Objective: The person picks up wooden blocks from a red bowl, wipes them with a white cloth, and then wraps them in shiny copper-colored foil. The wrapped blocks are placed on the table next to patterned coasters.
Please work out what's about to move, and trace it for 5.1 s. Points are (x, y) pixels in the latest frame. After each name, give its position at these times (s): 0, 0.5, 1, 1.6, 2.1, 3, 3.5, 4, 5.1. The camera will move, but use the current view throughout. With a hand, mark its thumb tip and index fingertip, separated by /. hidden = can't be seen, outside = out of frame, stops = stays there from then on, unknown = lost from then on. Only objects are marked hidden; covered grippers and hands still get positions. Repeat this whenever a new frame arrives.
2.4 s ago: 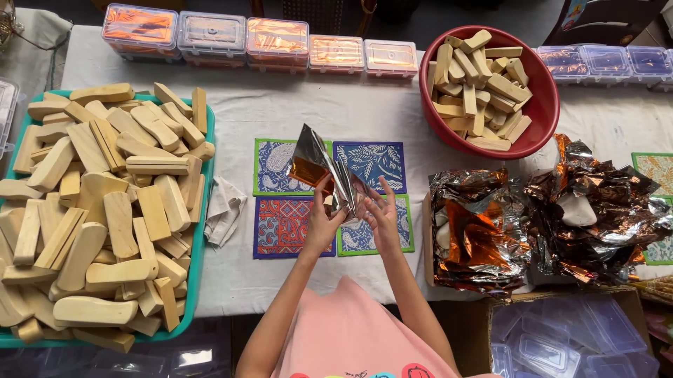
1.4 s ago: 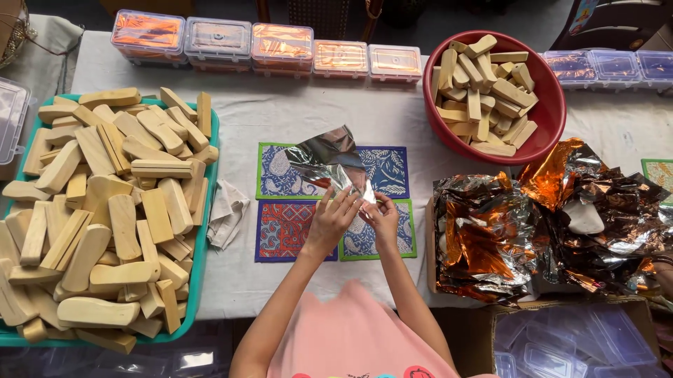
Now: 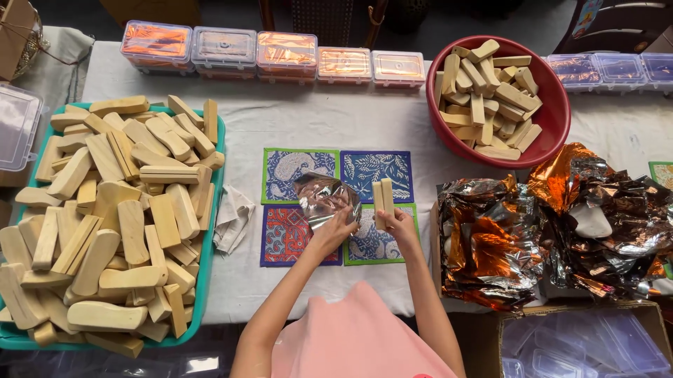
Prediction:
copper and silver foil sheet: (327, 200) (330, 191) (324, 195) (325, 189) (331, 192) (335, 190) (336, 188) (336, 190) (340, 185)
pair of wooden blocks: (383, 202) (325, 207) (332, 205) (336, 219) (344, 220) (345, 218) (349, 219) (350, 220) (347, 215)
left hand: (347, 227)/(352, 221) (350, 247)/(349, 231) (347, 254)/(347, 236) (335, 230)/(326, 204) (337, 235)/(326, 208) (333, 231)/(327, 208) (344, 232)/(345, 209) stops
right hand: (380, 210)/(379, 207) (330, 222)/(333, 206) (344, 222)/(342, 203) (354, 224)/(341, 206) (358, 229)/(348, 207) (359, 232)/(357, 208) (352, 229)/(355, 210) (357, 185)/(358, 181) (352, 228)/(353, 206)

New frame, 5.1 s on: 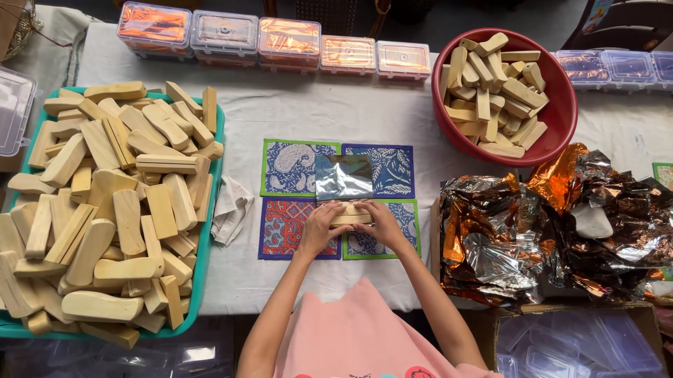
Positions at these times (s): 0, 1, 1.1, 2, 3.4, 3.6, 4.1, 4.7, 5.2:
copper and silver foil sheet: (344, 183) (340, 185) (342, 186) (336, 198) (340, 194) (339, 194) (338, 193) (344, 193) (345, 193)
left hand: (350, 229)/(345, 205) (336, 224)/(342, 207) (335, 224)/(342, 208) (337, 214)/(333, 212) (349, 225)/(348, 210) (349, 226)/(348, 211) (349, 224)/(347, 209) (338, 218)/(345, 195) (335, 219)/(342, 195)
right hand: (354, 226)/(356, 204) (357, 228)/(358, 204) (357, 228)/(358, 204) (356, 210)/(359, 205) (353, 184)/(361, 166) (362, 179)/(370, 159) (353, 226)/(350, 206) (358, 218)/(350, 190) (359, 220)/(353, 194)

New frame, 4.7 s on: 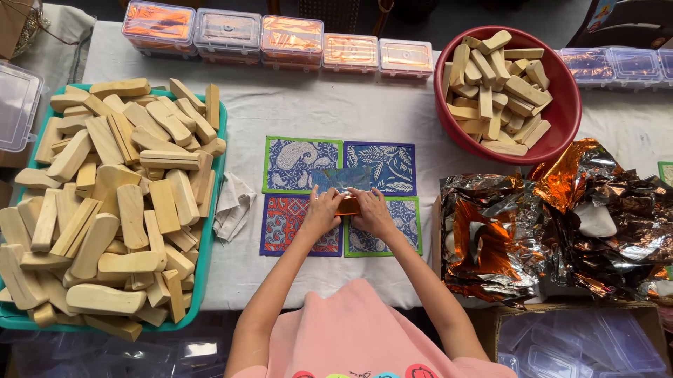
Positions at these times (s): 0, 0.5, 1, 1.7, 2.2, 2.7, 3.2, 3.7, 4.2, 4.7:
copper and silver foil sheet: (343, 190) (344, 191) (344, 195) (345, 201) (346, 201) (344, 199) (347, 196) (347, 196) (351, 204) (350, 213)
left hand: (337, 215)/(345, 192) (334, 216)/(341, 192) (337, 220)/(335, 190) (333, 218)/(333, 197) (336, 217)/(330, 198) (332, 205)/(321, 195) (344, 206)/(335, 183) (351, 207)/(344, 196) (355, 212)/(357, 204) (340, 202)/(339, 193)
right hand: (357, 215)/(349, 187) (357, 217)/(352, 191) (355, 217)/(355, 196) (362, 215)/(354, 195) (360, 214)/(359, 194) (355, 203)/(362, 187) (355, 199)/(365, 185) (376, 194)/(378, 187) (365, 204)/(363, 202) (364, 207)/(362, 204)

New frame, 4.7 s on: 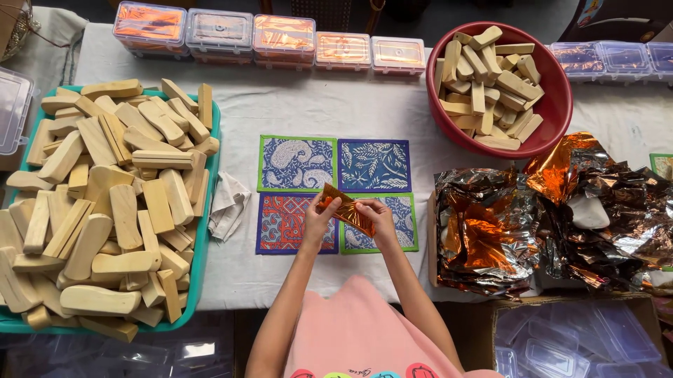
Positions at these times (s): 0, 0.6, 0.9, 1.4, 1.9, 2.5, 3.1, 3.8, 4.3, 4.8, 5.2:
copper and silver foil sheet: (348, 210) (349, 221) (351, 220) (344, 217) (314, 174) (283, 146) stops
white cloth: (228, 206) (228, 206) (228, 206) (228, 206) (228, 206) (228, 206) (228, 206) (236, 201) (345, 200) (367, 210) (374, 213)
left hand: (338, 199)/(336, 190) (341, 228)/(349, 209) (333, 222)/(345, 209) (330, 231)/(332, 213) (303, 184)/(291, 165) (269, 144)/(246, 141) (262, 143)/(243, 137) (251, 204)/(239, 200) (340, 201)/(340, 199) (349, 197)/(336, 185) (372, 202)/(371, 199)
right hand: (362, 203)/(360, 201) (357, 211)/(355, 209) (361, 205)/(354, 205) (348, 227)/(346, 205) (320, 171)/(322, 166) (281, 129)/(292, 127) (290, 130)/(297, 106) (325, 205)/(346, 180) (358, 202)/(346, 198) (373, 212)/(373, 200) (397, 196)/(399, 184)

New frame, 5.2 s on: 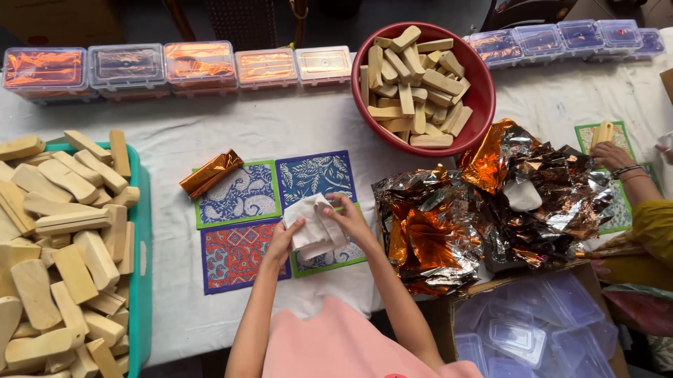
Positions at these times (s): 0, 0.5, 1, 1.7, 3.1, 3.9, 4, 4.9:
white cloth: (313, 226) (312, 214) (310, 214) (310, 215) (271, 221) (304, 225) (301, 220) (296, 214)
pale wooden block: (431, 141) (428, 134) (441, 99) (438, 110) hidden (294, 237) (290, 237) (283, 237)
pale wooden block: hidden hidden hidden (427, 110) (261, 211) stops
left hand: (303, 220)/(304, 215) (307, 209)/(299, 206) (305, 207)/(298, 204) (304, 210)/(297, 206) (285, 254)/(278, 228) (285, 260)/(282, 245) (284, 267)/(281, 249) (258, 246)/(259, 239)
right hand: (325, 210)/(326, 197) (428, 141)/(436, 125) (434, 110)/(436, 105) (434, 111)/(427, 112) (301, 218)/(279, 211) (312, 215)/(297, 209) (309, 210)/(290, 208) (304, 209)/(296, 205)

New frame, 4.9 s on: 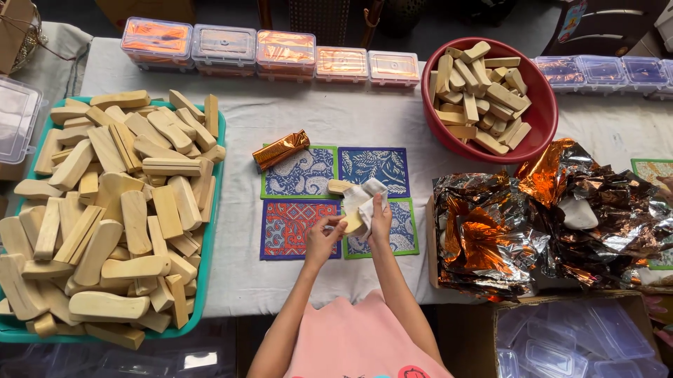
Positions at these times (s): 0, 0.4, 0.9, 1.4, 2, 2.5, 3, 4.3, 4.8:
white cloth: (365, 203) (343, 215) (358, 217) (340, 224) (366, 199) (334, 228) (366, 204) (376, 221) (370, 216)
pale wooden block: (352, 220) (345, 201) (350, 217) (335, 201) (360, 219) (333, 199) (365, 226) (385, 194) (366, 194)
left hand: (340, 219)/(339, 215) (352, 225)/(328, 199) (330, 214)/(333, 203) (347, 226)/(312, 194) (351, 232)/(351, 222) (342, 224)/(308, 200) (363, 239)/(357, 228) (356, 239)/(349, 213) (339, 191)/(338, 174)
right hand: (381, 194)/(371, 191) (359, 199)/(358, 189) (369, 199)/(363, 198) (349, 208)/(344, 201) (382, 192)/(375, 185) (348, 211)/(342, 203) (385, 197)/(376, 191) (392, 205)/(386, 197) (374, 205)/(377, 195)

